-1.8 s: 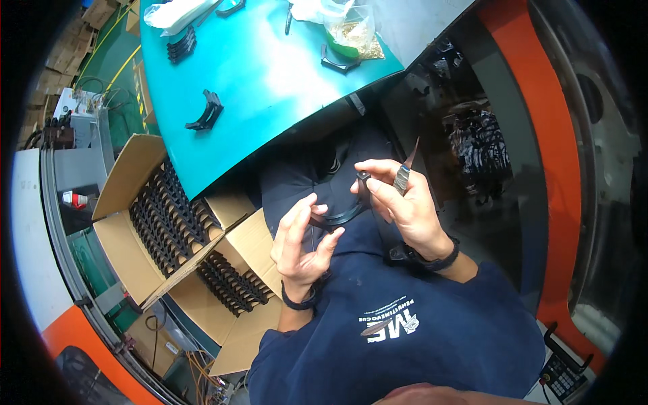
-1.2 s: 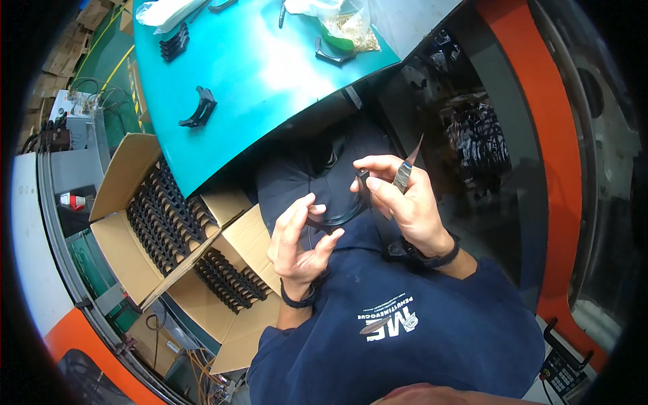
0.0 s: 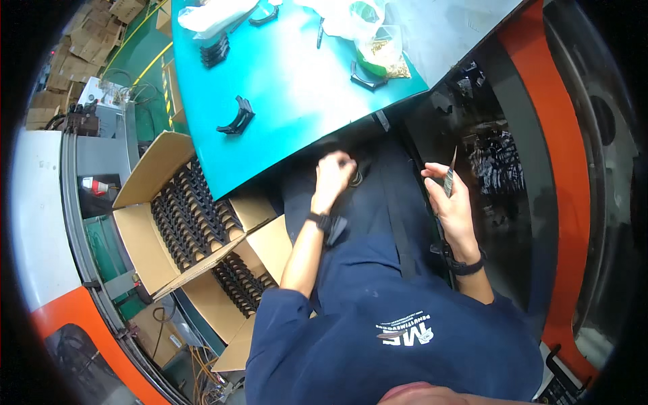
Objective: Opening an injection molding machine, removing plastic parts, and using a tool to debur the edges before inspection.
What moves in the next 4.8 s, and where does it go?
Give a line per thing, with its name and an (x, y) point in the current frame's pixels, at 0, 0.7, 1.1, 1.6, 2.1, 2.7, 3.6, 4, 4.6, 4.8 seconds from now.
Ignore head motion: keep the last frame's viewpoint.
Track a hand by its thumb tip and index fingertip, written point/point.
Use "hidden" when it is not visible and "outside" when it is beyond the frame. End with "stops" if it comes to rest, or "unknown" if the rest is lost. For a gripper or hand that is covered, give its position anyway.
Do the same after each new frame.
metal deburring knife: (450, 178) (424, 183) (423, 190) (439, 208) (446, 213) (430, 219) (406, 189) (401, 212) (397, 209) (396, 208)
curved black plastic part: (344, 162) (220, 60) stops
curved black plastic part: (245, 122) (248, 126) (371, 184) (389, 224) (387, 213) (363, 217) (342, 222) (351, 227) stops
left hand: (352, 161)/(345, 158) (255, 129)/(249, 124) (354, 195)/(362, 181) (382, 239)/(347, 185) (365, 223)/(345, 191) (368, 229)/(348, 187) (360, 217)/(356, 213) (369, 225)/(360, 218) (368, 219)/(358, 217) (367, 219)/(359, 217)
right hand: (426, 181)/(426, 168) (412, 181)/(402, 181) (389, 204)/(396, 156) (400, 224)/(405, 194) (413, 221)/(407, 187) (386, 236)/(383, 212) (404, 190)/(389, 187) (397, 222)/(406, 186) (394, 218)/(403, 185) (392, 218)/(402, 185)

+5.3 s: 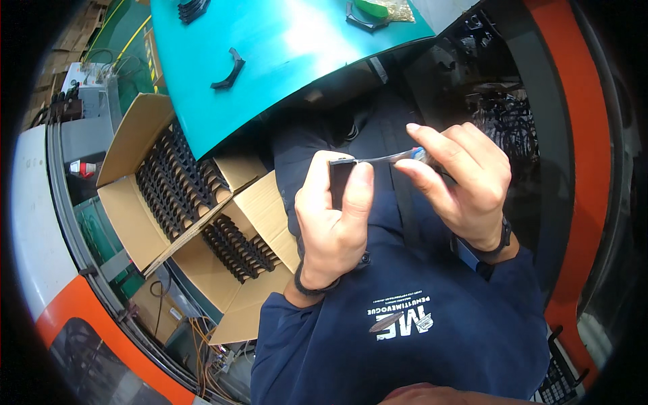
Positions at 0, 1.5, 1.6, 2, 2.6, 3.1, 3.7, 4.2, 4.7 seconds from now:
metal deburring knife: (410, 155) (389, 133) (389, 134) (428, 123) (488, 153) (479, 172) (454, 173) (446, 182) (440, 161)
curved black plastic part: (341, 178) (197, 23) stops
curved black plastic part: (233, 73) (233, 73) (233, 73) (386, 116) (419, 173) (407, 176) (396, 177) (383, 169) (414, 167)
left hand: (362, 166)/(359, 173) (212, 38)/(208, 45) (226, 51)/(220, 57) (365, 129)/(363, 116) (407, 184)/(381, 125) (400, 190)/(367, 126) (372, 162)/(363, 135) (387, 180)/(371, 127) (410, 206)/(399, 151)
right hand: (404, 165)/(418, 128) (386, 141)/(392, 126) (382, 142)/(389, 127) (395, 126)/(398, 98) (456, 157)/(442, 111) (430, 186)/(433, 126) (408, 188)/(396, 163) (393, 191)/(397, 162) (431, 144)/(409, 140)

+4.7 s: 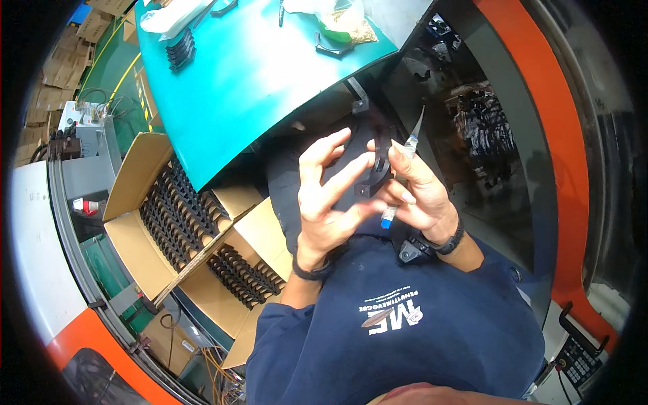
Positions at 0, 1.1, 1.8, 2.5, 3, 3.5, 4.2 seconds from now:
metal deburring knife: (405, 162) (372, 171) (372, 168) (395, 141) (373, 150) (362, 146) (361, 131)
curved black plastic part: (378, 170) (335, 171) (336, 169) (330, 160) (232, 90) (199, 66) (185, 68)
left hand: (383, 206)/(365, 159) (340, 181)/(349, 164) (342, 179)/(347, 168) (319, 157)/(343, 167) (243, 89)/(233, 81) (198, 71)/(188, 62) (191, 71)/(178, 73)
right hand: (395, 149)/(376, 149) (369, 181)/(381, 151) (370, 177)/(382, 151) (400, 148)/(409, 132) (387, 151)/(389, 145) (376, 147)/(378, 143) (367, 140)/(365, 124)

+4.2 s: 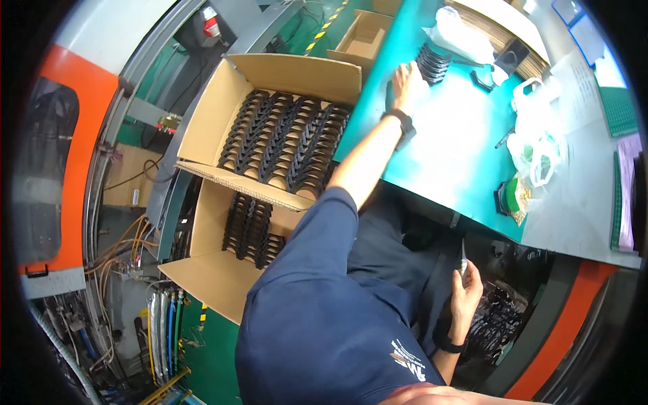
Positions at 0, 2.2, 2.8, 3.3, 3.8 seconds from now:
metal deburring knife: (463, 265) (492, 166) stops
left hand: (423, 82)/(415, 69) (330, 123)/(322, 123) (417, 112)/(409, 107) (442, 159)/(436, 154) (413, 164)/(406, 161)
right hand: (457, 272)/(465, 262) (423, 174)/(434, 157) (496, 148)/(501, 154) (481, 304)/(472, 305) (462, 275)/(464, 280)

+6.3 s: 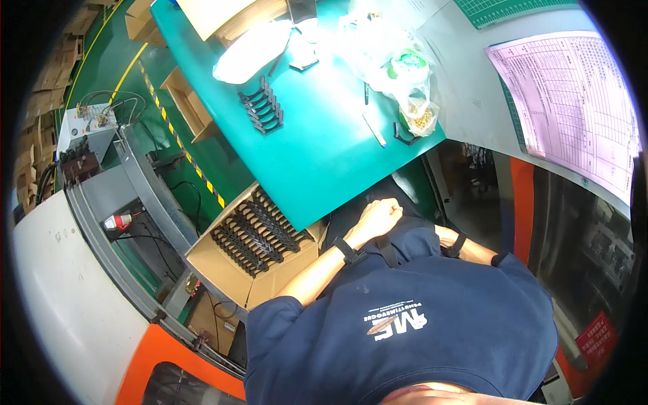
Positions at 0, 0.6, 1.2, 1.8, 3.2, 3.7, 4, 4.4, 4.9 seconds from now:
yellow and black pen: hidden hidden (390, 182) (336, 182) (304, 153) stops
left hand: (401, 213)/(397, 214) (392, 215)/(392, 211) (378, 196)/(372, 186) (342, 201)/(333, 200) (304, 204)/(289, 201) stops
right hand: (417, 234)/(415, 231) (434, 239)/(431, 233) (414, 165)/(407, 170) (342, 133)/(310, 159) (286, 154)/(294, 155) stops

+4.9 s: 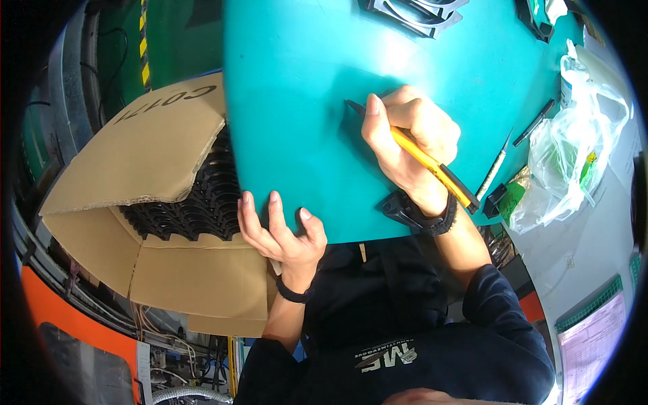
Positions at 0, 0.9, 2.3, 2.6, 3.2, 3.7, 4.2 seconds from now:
yellow and black pen: (417, 153) (416, 154) (425, 154) (425, 155) (422, 155) (438, 148) (437, 176)
right hand: (362, 98)/(386, 127) (363, 100)/(389, 131) (381, 96)/(397, 123) (380, 97)/(396, 124) (378, 97)/(394, 124) (394, 97)/(406, 121) (423, 151)/(430, 134)

